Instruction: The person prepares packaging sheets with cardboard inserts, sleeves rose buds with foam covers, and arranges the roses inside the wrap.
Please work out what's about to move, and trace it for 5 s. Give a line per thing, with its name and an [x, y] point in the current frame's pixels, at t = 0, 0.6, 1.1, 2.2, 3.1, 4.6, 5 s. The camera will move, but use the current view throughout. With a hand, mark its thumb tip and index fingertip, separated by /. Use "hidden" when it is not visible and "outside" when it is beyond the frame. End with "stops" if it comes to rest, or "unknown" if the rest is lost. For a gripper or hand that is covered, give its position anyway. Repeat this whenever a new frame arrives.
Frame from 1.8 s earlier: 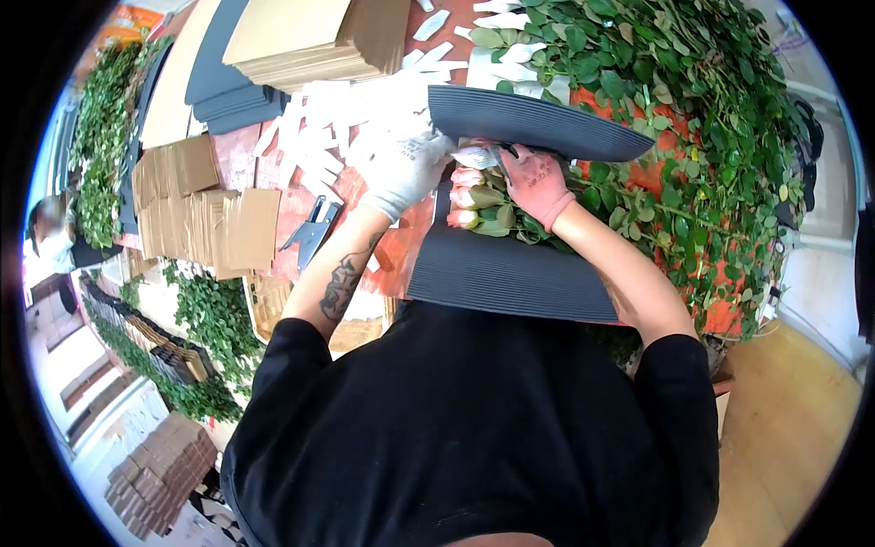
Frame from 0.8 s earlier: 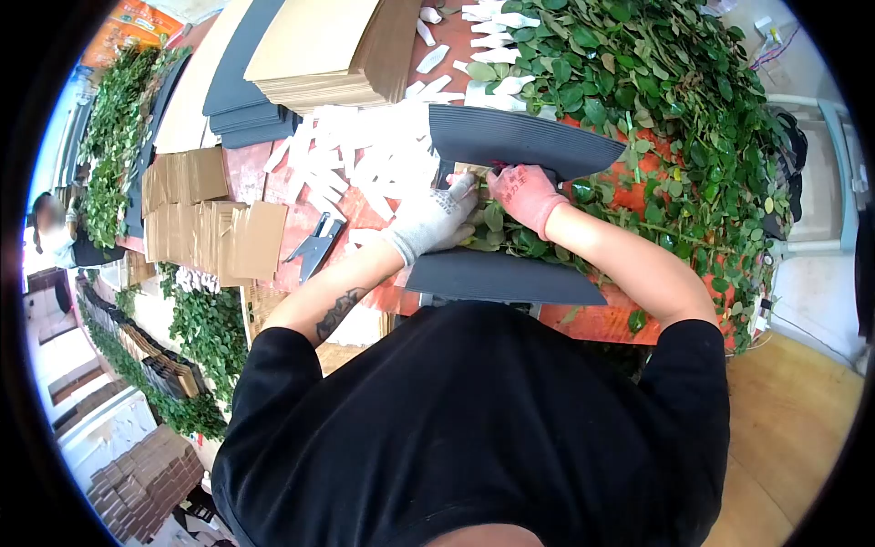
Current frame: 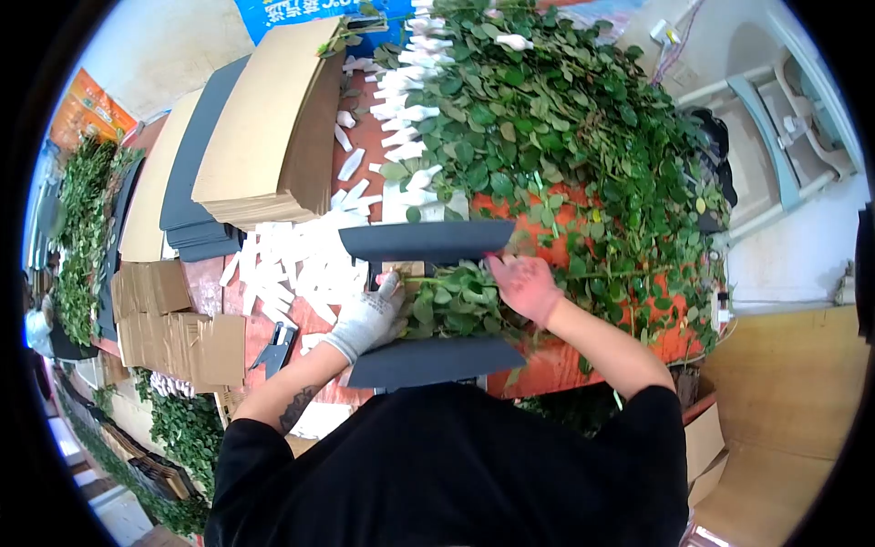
pink rose with leafy stem: hidden hidden hidden [743, 48] [770, 64] [427, 258] [430, 261]
left hand: [399, 324]/[398, 288] [402, 324]/[399, 287] [403, 325]/[399, 287] [403, 325]/[400, 287] [433, 309]/[446, 277] [320, 265]/[340, 280] [344, 309]/[345, 303]
right hand: [501, 276]/[497, 267] [504, 103]/[499, 94] [488, 103]/[488, 100] [733, 64]/[732, 67] [764, 82]/[762, 81] [451, 285]/[430, 257] [454, 281]/[432, 257]

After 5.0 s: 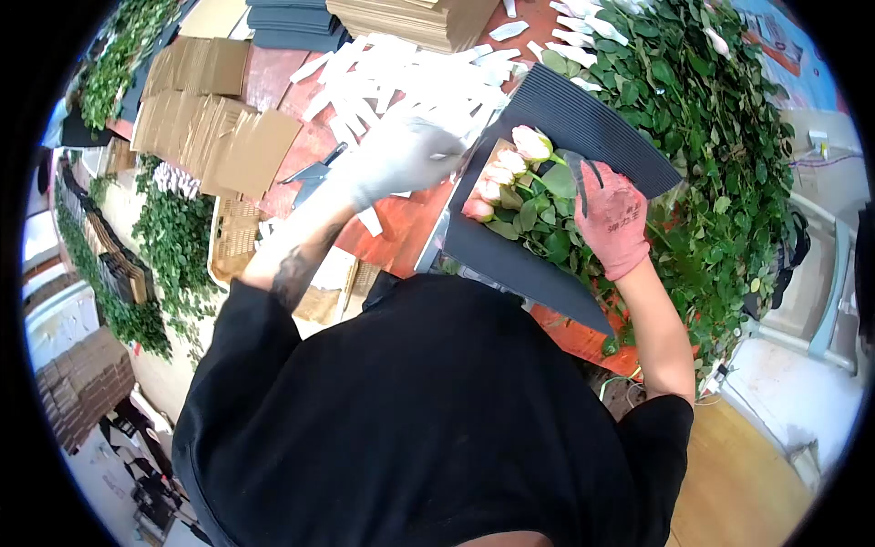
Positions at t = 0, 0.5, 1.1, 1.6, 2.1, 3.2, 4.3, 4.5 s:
pink rose with leafy stem: [570, 167] [555, 171] [553, 175] [546, 174] [542, 168] [549, 175] [545, 175] [540, 170]
left hand: [454, 161]/[455, 156] [496, 212]/[512, 175] [492, 218]/[514, 182] [482, 211]/[501, 191] [483, 215]/[493, 195] [486, 209]/[514, 187] [486, 156]/[519, 163] [488, 149]/[517, 159]
right hand: [580, 201]/[578, 164] [559, 197]/[550, 167] [549, 190]/[538, 167] [533, 192]/[537, 179] [527, 188]/[529, 172] [544, 204]/[544, 182] [519, 202]/[530, 190] [511, 202]/[522, 190]

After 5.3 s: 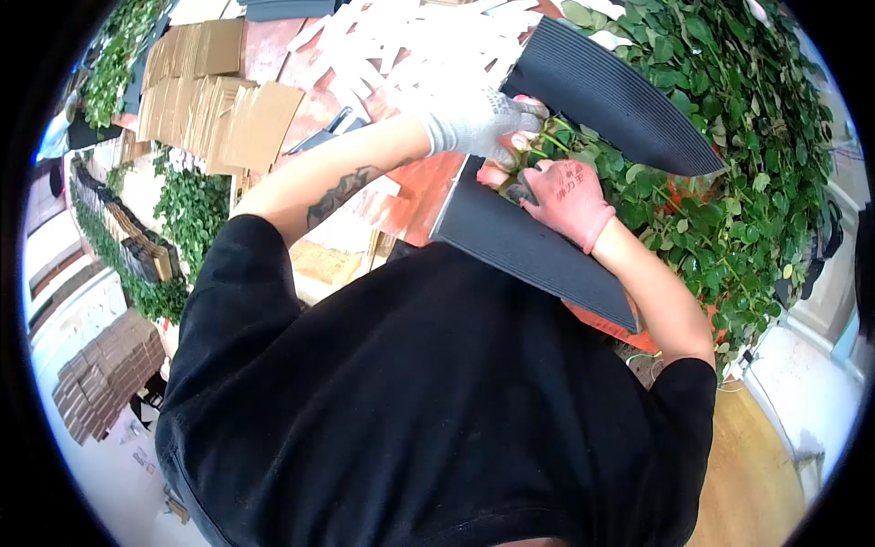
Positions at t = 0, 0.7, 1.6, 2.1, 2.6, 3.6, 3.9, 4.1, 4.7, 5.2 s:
left hand: [513, 153]/[533, 126] [489, 131]/[509, 113] [473, 152]/[507, 150] [477, 171]/[503, 176] [474, 164]/[503, 167] [500, 158]/[529, 149] [505, 160]/[528, 146] [493, 166]/[512, 147] outside outside
right hand: [527, 200]/[535, 183] [553, 188]/[542, 170] [548, 155]/[557, 136] [540, 171]/[548, 154] [531, 167]/[544, 150] [556, 134]/[563, 122] [565, 129]/[567, 127] [562, 137]/[561, 124] [608, 222]/[619, 183] [604, 226]/[615, 191]

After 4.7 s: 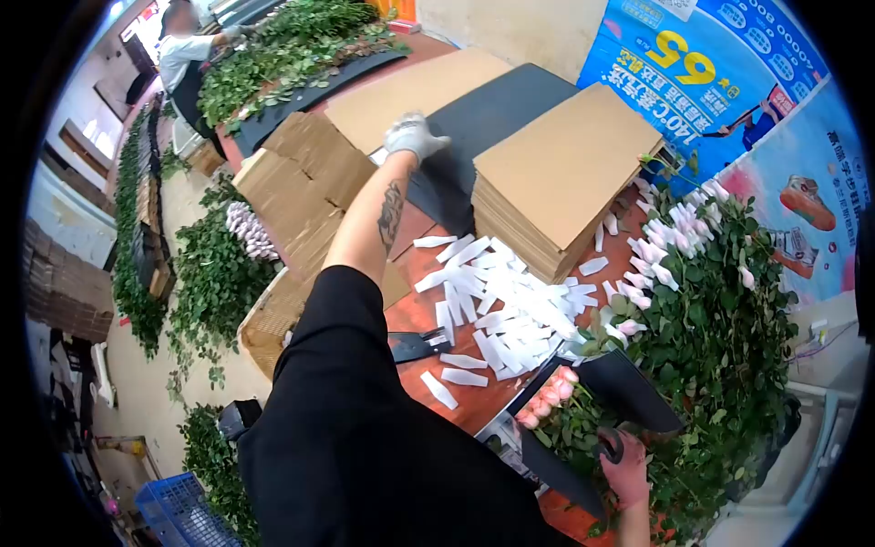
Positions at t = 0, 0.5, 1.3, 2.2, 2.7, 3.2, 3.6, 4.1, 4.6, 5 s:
black corrugated wrapping sheet: [489, 120] [480, 118] hidden [621, 414] [600, 383] [610, 392] [620, 395] [606, 387] stops
small brown cardboard insert: [391, 283] [391, 283] [391, 283] [391, 283] [391, 283] [428, 285] [577, 410] [579, 394] [570, 412] [558, 403]
left hand: [445, 141]/[417, 119] [431, 142]/[406, 132] [675, 272]/[683, 251] [530, 407]/[515, 413] [452, 317]/[444, 297] [433, 293]/[427, 289] [582, 405]/[583, 395] [533, 399]/[519, 394] stops
right hand: [599, 456]/[612, 432] [593, 458]/[606, 436] [676, 465]/[676, 422] [602, 464]/[612, 449] [547, 435]/[541, 414] [551, 429]/[555, 399] [557, 419]/[567, 383] [595, 408]/[590, 392] [582, 413]/[576, 403] [573, 407]/[568, 412]

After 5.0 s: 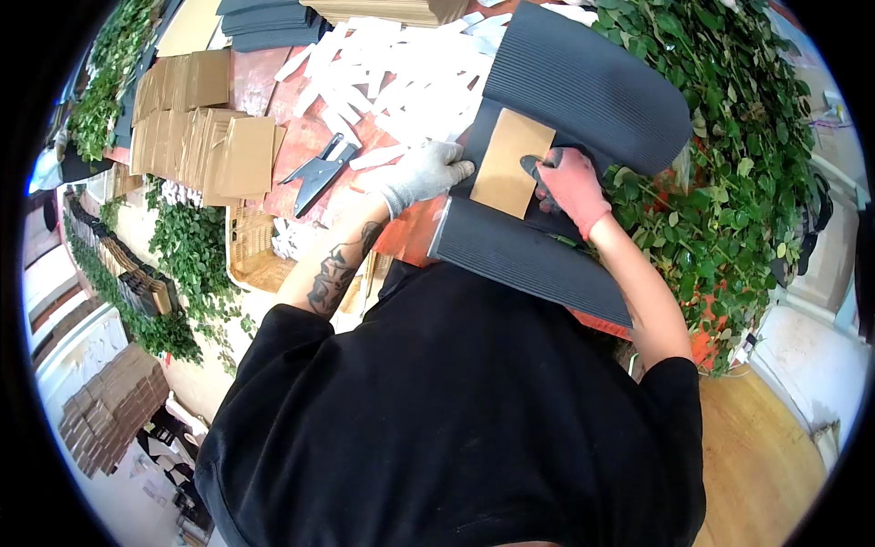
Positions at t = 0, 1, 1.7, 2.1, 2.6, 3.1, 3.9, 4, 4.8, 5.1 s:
black corrugated wrapping sheet: [567, 120] [569, 121] [568, 123] [572, 103] [591, 113] [573, 122] [568, 124] stops
left hand: [471, 167]/[456, 166] [474, 170]/[451, 174] [472, 173]/[453, 164] [496, 186]/[517, 162] [493, 186]/[525, 165] [487, 192]/[524, 163] [490, 164]/[472, 141] [495, 169]/[474, 145] [488, 147]/[473, 124] [482, 159]/[452, 160]
right hand: [535, 163]/[534, 171] [542, 165]/[539, 170] [542, 162]/[541, 173] [514, 178]/[517, 153] [542, 95]/[522, 65] [558, 127]/[561, 83] [535, 215]/[524, 183] [532, 215]/[522, 181] [548, 194]/[546, 169] [547, 159]/[545, 155]

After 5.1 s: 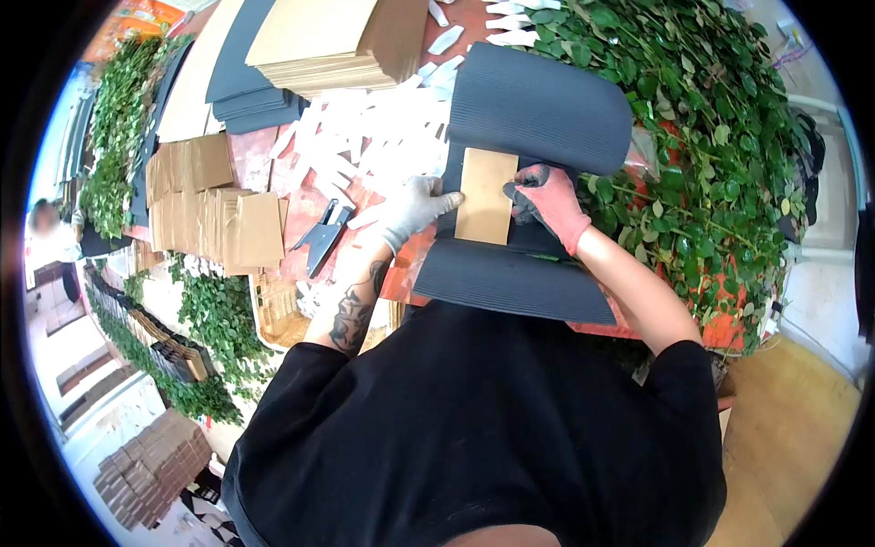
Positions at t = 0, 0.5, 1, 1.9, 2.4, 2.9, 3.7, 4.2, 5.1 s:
bunch of foam-sleeved roses: hidden hidden hidden outside outside outside outside outside [639, 0]
left hand: [459, 199]/[434, 205] [461, 198]/[435, 208] [478, 213]/[490, 182] [487, 216]/[500, 193] [491, 216]/[506, 194] [487, 208]/[494, 193] outside outside outside
right hand: [517, 185]/[516, 182] [510, 185]/[516, 181] [519, 188]/[524, 181] [608, 13]/outside [621, 1]/outside outside outside [687, 11]/outside unknown

